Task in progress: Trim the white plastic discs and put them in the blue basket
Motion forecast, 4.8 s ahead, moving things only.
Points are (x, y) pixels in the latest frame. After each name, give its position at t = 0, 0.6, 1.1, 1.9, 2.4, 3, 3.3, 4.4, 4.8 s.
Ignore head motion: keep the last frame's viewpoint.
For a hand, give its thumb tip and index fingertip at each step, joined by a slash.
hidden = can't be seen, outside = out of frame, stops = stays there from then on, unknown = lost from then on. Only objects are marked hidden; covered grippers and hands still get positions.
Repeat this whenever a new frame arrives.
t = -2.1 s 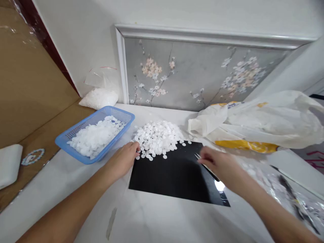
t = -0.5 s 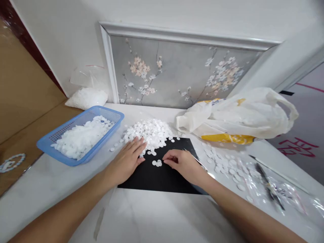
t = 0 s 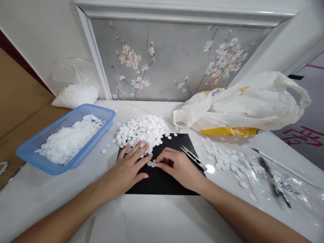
white plastic disc: (154, 163) (150, 170) (150, 172) hidden hidden hidden hidden hidden hidden
left hand: (146, 172)/(154, 156) (151, 170)/(149, 175) (151, 167)/(148, 177) (145, 171)/(152, 172) (146, 171)/(150, 171) (146, 171)/(146, 173) (146, 171)/(150, 167) (150, 172)/(146, 172) (139, 155)/(139, 153)
right hand: (157, 164)/(156, 166) (151, 170)/(155, 176) (151, 170)/(156, 179) (185, 146)/(185, 151) (159, 162)/(156, 166) (156, 168)/(153, 172) (159, 163)/(157, 169) (168, 151)/(174, 152) (150, 163)/(147, 165)

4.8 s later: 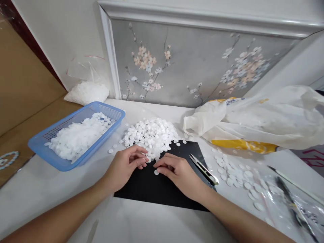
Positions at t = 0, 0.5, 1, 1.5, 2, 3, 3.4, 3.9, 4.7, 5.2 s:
left hand: (147, 158)/(147, 156) (147, 161)/(149, 161) (147, 176)/(146, 172) (146, 175)/(144, 171) (148, 167)/(145, 175) (146, 166)/(150, 173) (148, 165)/(146, 173) (149, 164)/(151, 170) (146, 165)/(147, 167) (144, 164)/(146, 170)
right hand: (158, 168)/(155, 169) (166, 153)/(159, 151) (170, 163)/(168, 165) (164, 167)/(163, 168) (161, 164)/(166, 170) (158, 168)/(157, 170) (159, 166)/(158, 173) (162, 160)/(165, 163) (158, 166)/(154, 167) (161, 166)/(160, 172)

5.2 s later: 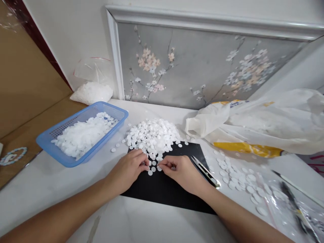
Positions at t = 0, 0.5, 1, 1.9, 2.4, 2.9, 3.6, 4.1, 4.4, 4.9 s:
left hand: (146, 164)/(148, 169) (150, 162)/(151, 165) (150, 163)/(152, 165) (148, 169)/(148, 173) (149, 170)/(147, 171) (153, 171)/(153, 170) (151, 159)/(147, 165) (148, 160)/(149, 160) (153, 167)/(155, 165) (150, 158)/(151, 165)
right hand: (163, 165)/(161, 171) (170, 150)/(176, 160) (162, 166)/(164, 170) (166, 160)/(166, 165) (170, 150)/(178, 162) (168, 160)/(172, 163) (165, 158)/(169, 161) (163, 164)/(162, 165) (166, 155)/(169, 160) (165, 159)/(166, 162)

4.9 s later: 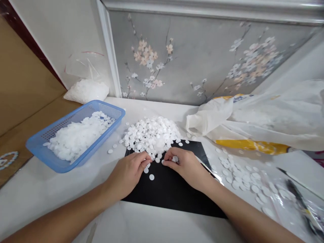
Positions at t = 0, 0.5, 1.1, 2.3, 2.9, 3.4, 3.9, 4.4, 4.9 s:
left hand: (148, 160)/(150, 167) (146, 170)/(145, 172) (147, 152)/(151, 162) (146, 170)/(144, 173) (148, 163)/(148, 163) (153, 172)/(152, 176) (145, 161)/(146, 165) (147, 169)/(145, 171) (145, 161)/(143, 166)
right hand: (165, 160)/(166, 163) (166, 162)/(167, 163) (164, 159)/(166, 160) (158, 164)/(158, 165) (167, 162)/(167, 168) (172, 158)/(175, 162) (169, 165)/(168, 168) (169, 157)/(177, 160) (166, 160)/(169, 163)

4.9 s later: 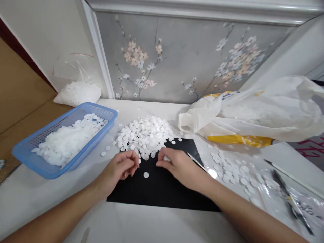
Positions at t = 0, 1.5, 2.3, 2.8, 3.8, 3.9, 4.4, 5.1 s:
metal thread snips: (197, 162) (197, 162) (194, 157) (187, 164) (166, 185) stops
white plastic disc: hidden (138, 180) (150, 181) (151, 177) (153, 181) stops
handful of white plastic discs: hidden (130, 189) (135, 182) hidden hidden hidden hidden hidden
left hand: (138, 163)/(136, 167) (141, 166)/(144, 181) (153, 181)/(156, 177) (153, 177)/(155, 177) (156, 181)/(157, 183) stops
right hand: (159, 160)/(162, 163) (136, 182)/(143, 183) (192, 160)/(192, 156) (183, 165)/(175, 149) (164, 187)/(154, 171) (164, 187)/(154, 171) (164, 188)/(154, 172) (167, 186)/(157, 171)

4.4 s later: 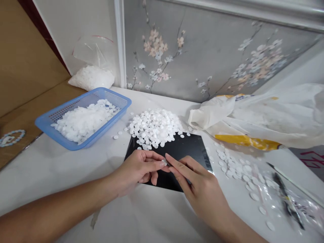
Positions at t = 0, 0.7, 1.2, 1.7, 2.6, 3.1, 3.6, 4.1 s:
metal thread snips: (175, 169) (177, 167) (174, 170) (174, 170) (205, 152) (212, 160) stops
handful of white plastic discs: hidden hidden hidden hidden (151, 163) (123, 137) hidden hidden
left hand: (168, 163)/(167, 164) (167, 163)/(167, 165) (169, 163)/(169, 166) (168, 164)/(169, 167) (169, 167)/(169, 169) (129, 125)/(125, 132) (146, 159)/(148, 154) (138, 150)/(138, 151)
right hand: (175, 169)/(165, 155) (179, 167)/(168, 154) (176, 170)/(165, 156) (176, 170)/(165, 158) (201, 151)/(200, 152) (169, 141)/(163, 128) (157, 159)/(149, 158) (183, 157)/(176, 157)

